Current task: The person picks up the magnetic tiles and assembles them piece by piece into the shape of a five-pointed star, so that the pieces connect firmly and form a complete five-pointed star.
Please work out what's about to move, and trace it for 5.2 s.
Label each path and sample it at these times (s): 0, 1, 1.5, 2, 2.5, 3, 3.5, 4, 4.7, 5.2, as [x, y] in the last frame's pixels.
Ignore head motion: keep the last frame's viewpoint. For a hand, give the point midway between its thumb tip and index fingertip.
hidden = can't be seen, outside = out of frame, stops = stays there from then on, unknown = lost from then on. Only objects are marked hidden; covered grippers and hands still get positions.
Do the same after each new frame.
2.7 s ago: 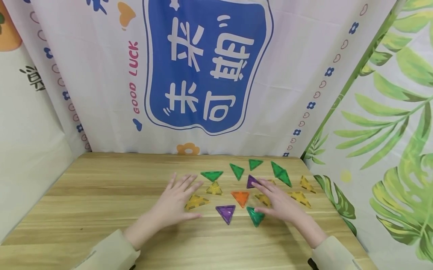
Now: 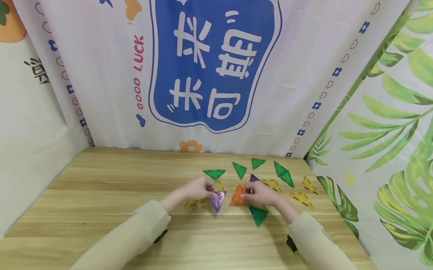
purple triangular magnetic tile: [218, 200] [207, 201] [205, 204] [207, 208] [205, 211] [204, 214] [199, 215] [192, 216] [191, 219] [189, 219]
orange triangular magnetic tile: [239, 196] [226, 206] [221, 210] [217, 212] [216, 214] [216, 215] [214, 215] [206, 217] [205, 221] [203, 220]
left hand: [210, 196] [199, 197] [197, 200] [199, 204] [197, 206] [200, 207] [201, 207] [195, 207] [195, 209] [192, 209]
right hand: [238, 196] [224, 207] [219, 211] [215, 214] [214, 212] [213, 210] [217, 209] [239, 209] [248, 213] [248, 213]

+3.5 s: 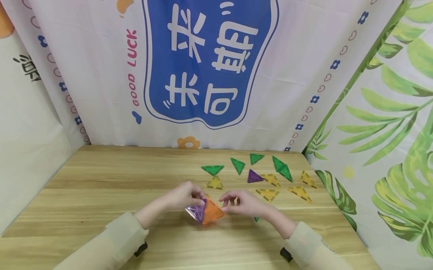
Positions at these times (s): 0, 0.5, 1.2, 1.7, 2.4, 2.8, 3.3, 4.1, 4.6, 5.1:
purple triangular magnetic tile: [197, 212] [190, 213] [189, 216] [187, 216] [191, 224] [191, 227] [191, 227] [194, 224] [196, 222] [196, 222]
orange triangular magnetic tile: [212, 212] [204, 214] [203, 218] [201, 217] [206, 219] [205, 219] [205, 220] [206, 215] [207, 212] [207, 212]
teal-green triangular magnetic tile: [256, 219] [256, 219] [256, 210] [254, 209] [251, 213] [251, 212] [248, 212] [236, 213] [226, 216] [221, 217]
left hand: [199, 204] [193, 204] [193, 206] [190, 206] [190, 214] [188, 216] [191, 217] stops
right hand: [216, 205] [237, 205] [247, 209] [247, 209] [246, 206] [244, 203] [241, 202] [231, 205] [221, 209] [216, 210]

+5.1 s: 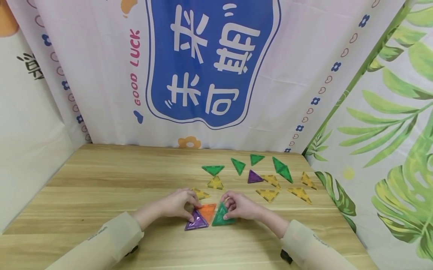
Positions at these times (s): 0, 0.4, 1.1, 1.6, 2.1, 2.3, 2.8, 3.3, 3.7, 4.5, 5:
right hand: [216, 210] [214, 211] [213, 211] [230, 191] [246, 180] [249, 177] [249, 175] [247, 176] [245, 175] stops

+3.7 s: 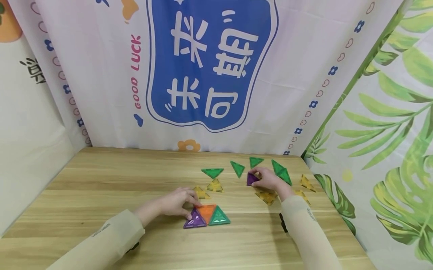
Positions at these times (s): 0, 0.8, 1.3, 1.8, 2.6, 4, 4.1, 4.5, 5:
purple triangular magnetic tile: [252, 179] [251, 179] [248, 181] [245, 178] [233, 182] [209, 228] [207, 231] [199, 237] [198, 237]
right hand: [245, 178] [245, 177] [244, 175] [240, 173] [230, 176] [208, 224] [206, 227] [199, 233] [197, 234]

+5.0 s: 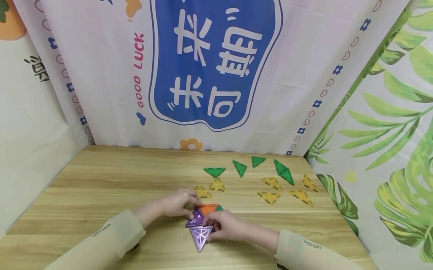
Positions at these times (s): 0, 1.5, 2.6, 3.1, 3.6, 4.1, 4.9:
yellow triangular magnetic tile: [217, 184] [217, 184] [217, 184] [217, 186] [219, 187] [227, 189] [232, 188]
right hand: [199, 233] [213, 207] [213, 189] [215, 188] [212, 188] [217, 188] [223, 183]

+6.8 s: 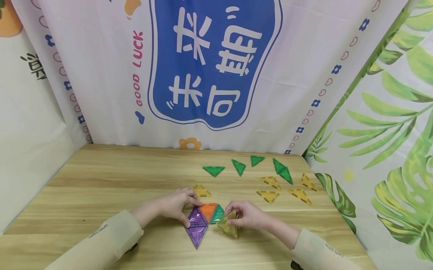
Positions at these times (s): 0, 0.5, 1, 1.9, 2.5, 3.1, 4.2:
purple triangular magnetic tile: [197, 218] [197, 218] [197, 218] [197, 218] [194, 219] [180, 218] [172, 215]
orange triangular magnetic tile: [208, 210] [208, 210] [208, 210] [208, 210] [208, 210] [193, 212] [186, 210]
teal-green triangular magnetic tile: [218, 214] [218, 214] [218, 214] [218, 214] [218, 214] [204, 219] [197, 219]
purple triangular magnetic tile: [196, 235] [196, 235] [196, 235] [196, 235] [196, 235] [176, 235] [167, 232]
yellow triangular magnetic tile: [229, 226] [226, 232] [223, 234] [221, 232] [219, 234] [201, 236] [191, 235]
left hand: [192, 214] [192, 214] [192, 214] [192, 214] [190, 215] [176, 214] [168, 211]
right hand: [220, 220] [219, 226] [218, 228] [218, 226] [224, 213] [225, 200] [202, 192]

